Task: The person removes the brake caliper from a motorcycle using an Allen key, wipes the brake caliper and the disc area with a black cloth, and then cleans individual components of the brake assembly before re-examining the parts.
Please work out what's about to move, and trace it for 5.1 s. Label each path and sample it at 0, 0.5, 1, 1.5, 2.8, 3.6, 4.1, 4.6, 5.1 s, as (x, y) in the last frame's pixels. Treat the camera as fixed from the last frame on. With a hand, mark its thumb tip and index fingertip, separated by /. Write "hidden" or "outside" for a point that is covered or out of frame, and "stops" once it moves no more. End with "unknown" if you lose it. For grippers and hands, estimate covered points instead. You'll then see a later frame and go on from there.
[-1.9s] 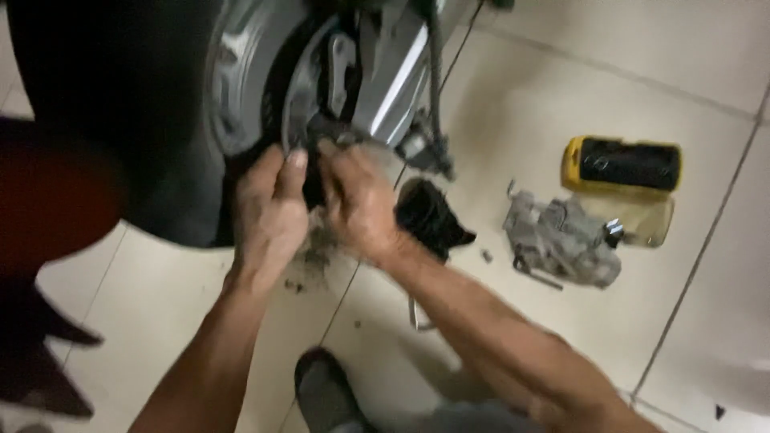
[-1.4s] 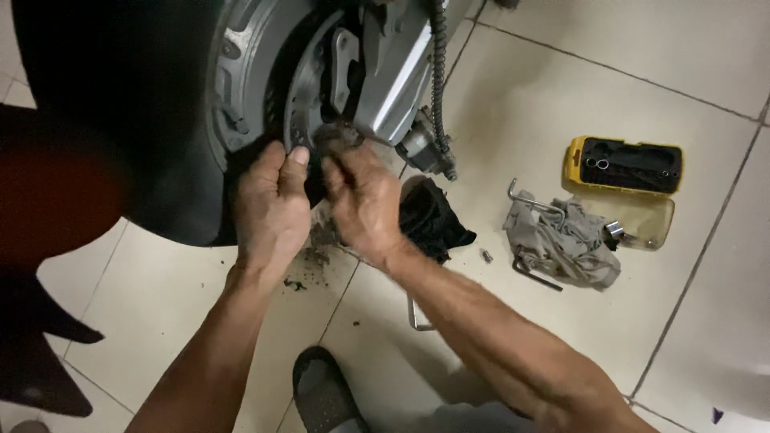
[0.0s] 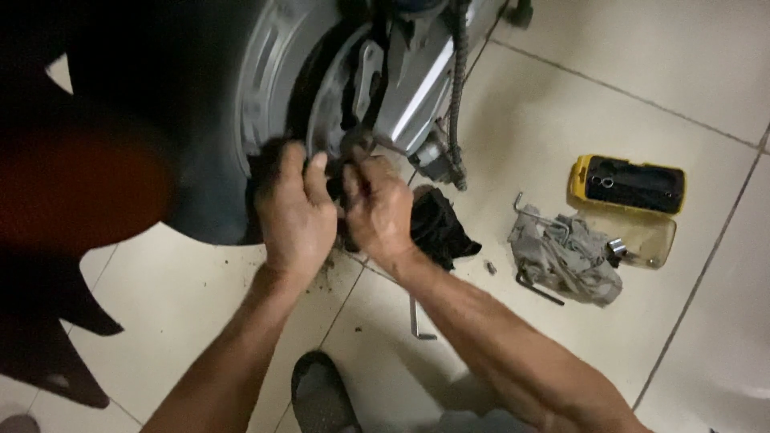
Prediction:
black cloth: (439, 231) (393, 242) (399, 259) (376, 237) (345, 188) (336, 147) (394, 212) (381, 185) (450, 274)
left hand: (322, 162)/(320, 169) (344, 186)/(348, 175) (369, 208)/(363, 203) (367, 226)/(345, 233) (326, 121)/(318, 92) (312, 52)/(293, 19) (366, 191)/(361, 185) (373, 217)/(371, 212) (404, 145)/(408, 152)
right hand: (347, 168)/(348, 159) (367, 107)/(355, 66) (341, 161)/(345, 168) (380, 201)/(386, 204) (392, 141)/(387, 138) (356, 147)/(357, 165) (389, 173)/(389, 171) (392, 199)/(408, 204) (445, 252)/(462, 270)

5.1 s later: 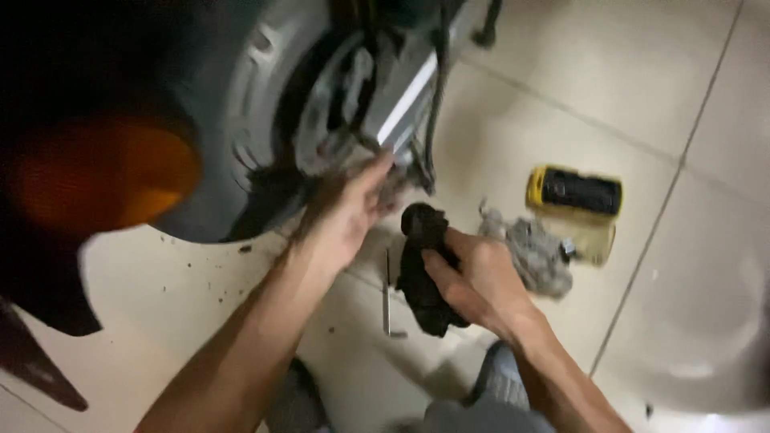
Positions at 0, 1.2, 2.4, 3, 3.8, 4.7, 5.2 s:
black cloth: (426, 272) (383, 308) (292, 131) (298, 108) (275, 77) (274, 95) (279, 91)
motorcycle wheel with brake disc: (283, 120) (283, 120) (249, 194) (250, 201) (243, 194) (259, 191) (258, 187)
left hand: (391, 147)/(391, 155) (387, 295)/(388, 270) (239, 230)/(158, 208) (217, 228)/(178, 204) (216, 230)/(176, 204) (224, 204)/(208, 219) (215, 198)/(170, 175)
right hand: (425, 250)/(440, 267) (387, 321)/(394, 282) (311, 149)/(296, 66) (316, 112)/(328, 20) (246, 131)/(249, 115) (283, 122)/(268, 36) (292, 113)/(282, 12)

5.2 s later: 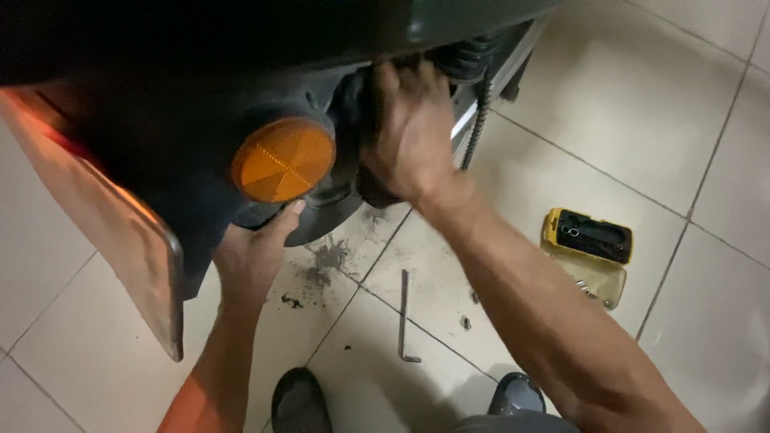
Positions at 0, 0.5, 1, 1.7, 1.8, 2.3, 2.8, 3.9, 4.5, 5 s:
black cloth: (359, 120) (365, 106) (354, 125) (381, 139) (385, 161) (405, 135) (378, 195) (345, 253) (333, 245) (342, 258)
motorcycle wheel with brake disc: (331, 192) (329, 191) (312, 198) (354, 123) (362, 124) (318, 219) (295, 222) (345, 187) (348, 179) (340, 178)
left hand: (293, 199)/(257, 177) (310, 233)/(234, 209) (313, 228)/(229, 200) (308, 232)/(255, 210) (305, 236)/(244, 210) (309, 245)/(281, 226) (298, 232)/(264, 207) (309, 236)/(256, 206) (313, 239)/(263, 210) (307, 240)/(239, 207)
right hand: (363, 138)/(374, 64) (346, 153)/(350, 136) (329, 163)/(335, 157) (340, 175)/(338, 165) (340, 177)/(337, 161) (330, 193)/(323, 156) (330, 233)/(326, 232) (339, 242)/(340, 225) (332, 241)/(323, 228) (346, 239)/(343, 219)

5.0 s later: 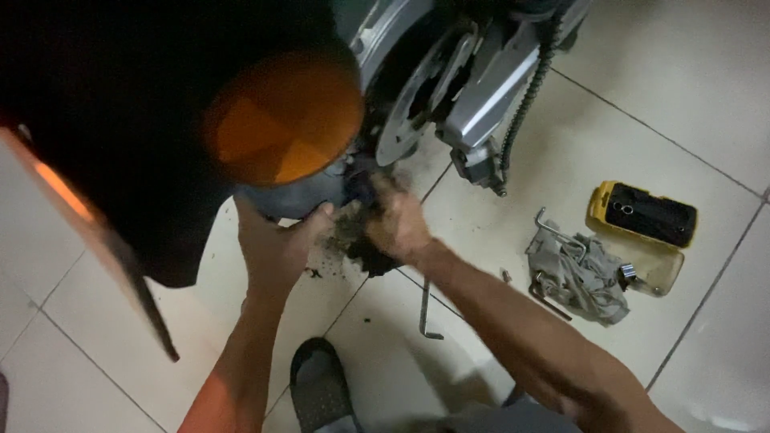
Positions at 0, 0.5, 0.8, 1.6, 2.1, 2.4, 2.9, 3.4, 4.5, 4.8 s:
black cloth: (367, 229) (393, 226) (456, 227) (445, 290) (446, 288) (447, 287) (448, 293) (455, 294) (483, 95) (475, 111)
motorcycle wheel with brake disc: (367, 138) (363, 140) (372, 145) (375, 135) (402, 121) (387, 119) (377, 113) (374, 111) (380, 99) (373, 108)
left hand: (328, 210)/(253, 170) (328, 208)/(253, 167) (335, 207)/(251, 167) (336, 213)/(261, 166) (331, 215)/(267, 178) (331, 224)/(260, 184) (342, 213)/(269, 180) (328, 203)/(259, 167) (339, 210)/(250, 169) (331, 213)/(255, 178)
right hand: (372, 209)/(370, 186) (400, 191)/(404, 189) (472, 219)/(471, 199) (451, 298)/(467, 258) (458, 293)/(468, 259) (455, 290)/(467, 257) (437, 271)/(453, 250) (469, 288)/(481, 260) (462, 131)/(471, 124) (458, 127)/(463, 121)

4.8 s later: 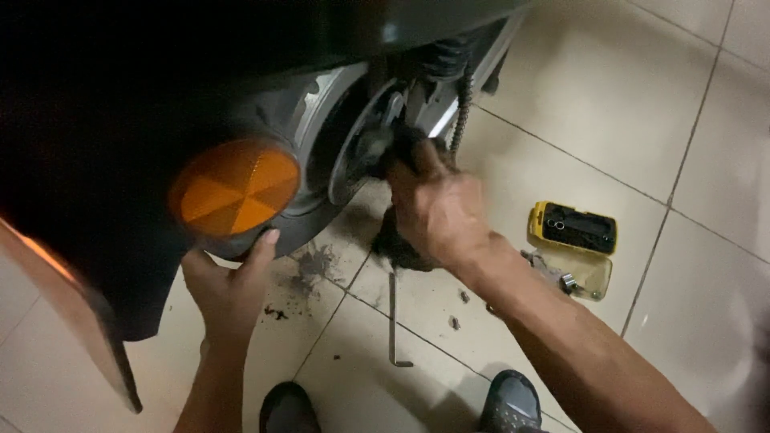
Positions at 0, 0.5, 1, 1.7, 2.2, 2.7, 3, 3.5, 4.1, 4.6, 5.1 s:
black cloth: (403, 156) (367, 144) (347, 200) (433, 334) (430, 343) (437, 380) (432, 386) (432, 376) (432, 376) (424, 384) (438, 375)
long silver Allen key: (393, 344) (393, 344) (393, 344) (393, 344) (392, 367) (392, 390) (389, 373) (385, 349) (395, 365) stops
motorcycle wheel with brake disc: (319, 156) (316, 170) (321, 154) (320, 193) (327, 204) (319, 198) stops
left hand: (287, 253)/(211, 226) (288, 243)/(224, 215) (282, 248)/(224, 218) (281, 243)/(213, 214) (277, 245)/(260, 232) (407, 362)/(400, 352) (401, 378)/(396, 380) (377, 382)/(373, 374) (419, 310)/(406, 304) (419, 310)/(407, 297) (413, 242)/(399, 235)
right hand: (392, 169)/(396, 164) (362, 188)/(347, 143) (346, 235)/(359, 245) (442, 380)/(449, 369) (442, 367)/(443, 358) (437, 407)/(449, 398) (463, 372)/(468, 367) (458, 323)/(461, 315) (515, 302)/(530, 298) (434, 376)/(440, 348) (420, 222)/(450, 176)

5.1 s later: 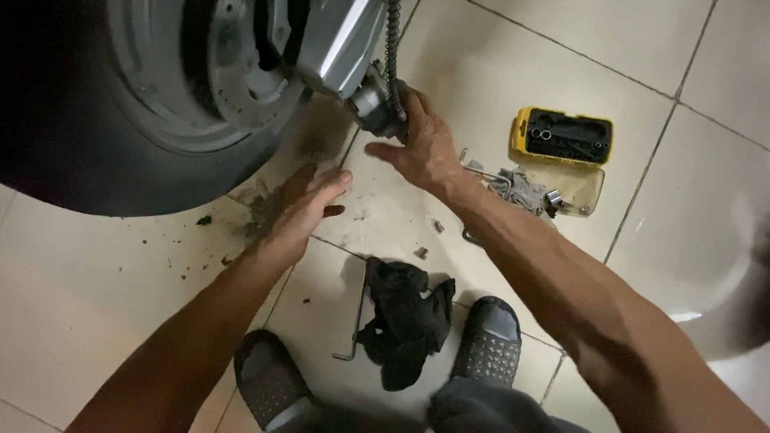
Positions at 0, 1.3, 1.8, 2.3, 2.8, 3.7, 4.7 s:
silver brake caliper: (377, 106) (400, 178) (367, 126) outside outside outside outside
left hand: (350, 176)/(344, 170) (351, 184)/(369, 146) (232, 83)/(374, 77) unknown
right hand: (363, 150)/(396, 86) (443, 239)/(473, 147) (405, 296)/(565, 28) unknown

